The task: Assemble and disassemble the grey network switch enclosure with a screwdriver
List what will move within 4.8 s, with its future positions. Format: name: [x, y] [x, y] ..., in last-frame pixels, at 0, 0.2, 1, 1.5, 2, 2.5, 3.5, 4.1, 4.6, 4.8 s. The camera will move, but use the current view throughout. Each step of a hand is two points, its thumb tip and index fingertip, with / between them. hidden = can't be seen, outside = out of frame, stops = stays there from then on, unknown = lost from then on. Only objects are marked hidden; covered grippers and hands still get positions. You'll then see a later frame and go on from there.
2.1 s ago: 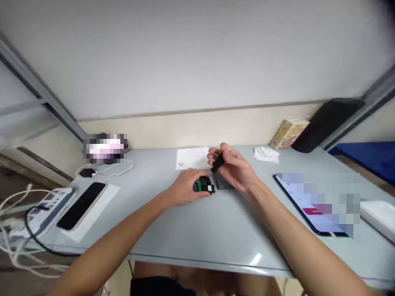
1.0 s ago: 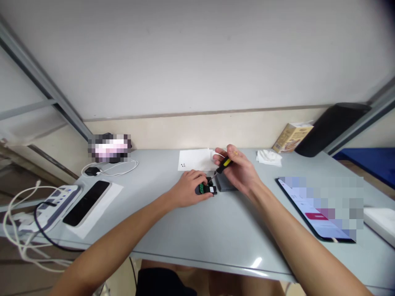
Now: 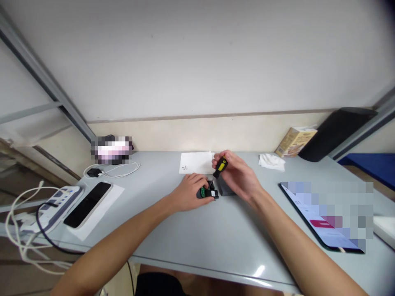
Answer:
right hand: [226, 153]/[224, 157] [224, 154]/[230, 160] [219, 158]/[222, 161] [230, 147]/[218, 154] [228, 149]/[229, 159] [227, 153]/[230, 161] [222, 156]/[223, 158] [225, 157]/[229, 161] [223, 157]/[223, 163] [227, 152]/[215, 160]

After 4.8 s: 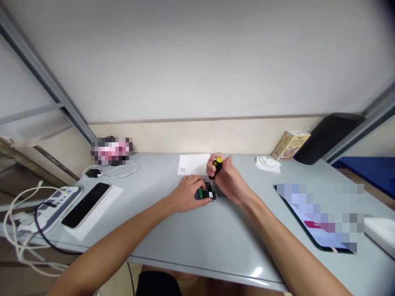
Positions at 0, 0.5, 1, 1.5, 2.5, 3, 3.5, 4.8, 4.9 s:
black and yellow screwdriver: [215, 170] [219, 168] [219, 170] [218, 173] [221, 171] [231, 165] [227, 171] [222, 174] [222, 173]
right hand: [224, 154]/[212, 161] [229, 148]/[218, 153] [228, 150]/[219, 155] [226, 150]/[220, 158] [214, 160]/[225, 167] [234, 148]/[238, 162] [230, 152]/[234, 163] [219, 162]/[224, 168] [219, 162]/[224, 168]

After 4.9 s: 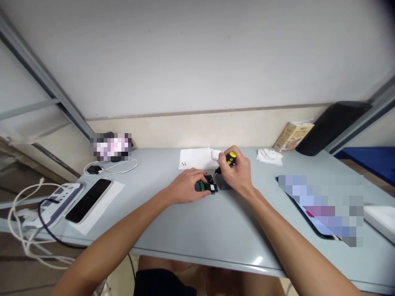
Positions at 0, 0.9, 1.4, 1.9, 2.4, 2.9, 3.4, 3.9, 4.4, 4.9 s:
right hand: [220, 155]/[225, 161] [221, 156]/[225, 163] [220, 157]/[225, 163] [220, 155]/[226, 162] [222, 154]/[227, 161] [220, 156]/[225, 162] [218, 157]/[223, 163] [219, 155]/[224, 161] [213, 156]/[219, 161] [216, 150]/[219, 155]

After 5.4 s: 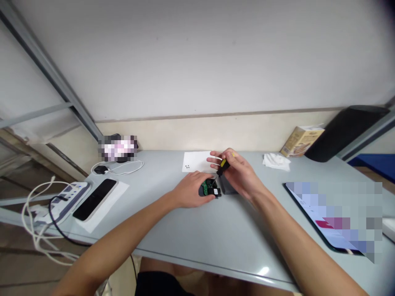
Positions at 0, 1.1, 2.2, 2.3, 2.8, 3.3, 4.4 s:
left hand: [214, 197]/[215, 179] [214, 198]/[213, 186] [214, 198]/[208, 190] stops
right hand: [225, 151]/[224, 160] [228, 151]/[231, 158] [229, 152]/[232, 158] [228, 151]/[234, 159] [232, 150]/[234, 156] [231, 151]/[232, 154] [229, 149]/[226, 153]

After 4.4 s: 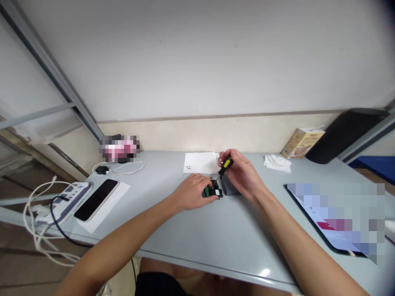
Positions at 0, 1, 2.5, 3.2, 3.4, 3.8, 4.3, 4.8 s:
black and yellow screwdriver: [224, 168] [227, 169] [229, 168] [223, 160] [222, 159] [220, 162] [214, 166] [229, 166]
left hand: [217, 199]/[210, 191] [217, 199]/[209, 193] [217, 199]/[210, 192] [214, 189]/[210, 192] [208, 180]/[208, 186] [188, 162]/[189, 168] [188, 168]/[191, 169] [192, 168]/[195, 169]
right hand: [231, 151]/[228, 156] [241, 144]/[232, 156] [227, 151]/[233, 161] [228, 150]/[227, 156] [226, 152]/[225, 157] [224, 154]/[223, 158] [215, 161]/[215, 162] [230, 152]/[231, 161]

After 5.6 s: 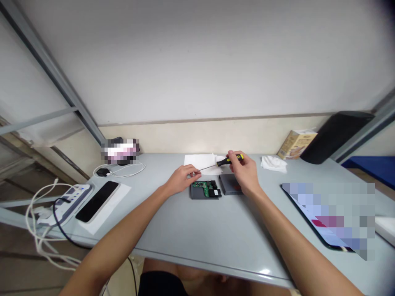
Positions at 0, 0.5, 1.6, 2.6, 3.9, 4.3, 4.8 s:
black and yellow screwdriver: [223, 162] [223, 163] [223, 162] [221, 159] [214, 168] [212, 169] [208, 171]
left hand: [201, 175]/[201, 177] [199, 173]/[200, 175] [197, 171]/[201, 171] [196, 170]/[202, 170] [192, 172]/[199, 176] [192, 176]/[198, 180] [193, 177]/[197, 177]
right hand: [228, 150]/[227, 158] [229, 150]/[227, 158] [227, 151]/[226, 159] [225, 152]/[225, 154] [214, 159]/[214, 159] [213, 161]/[212, 160] [205, 167]/[204, 164]

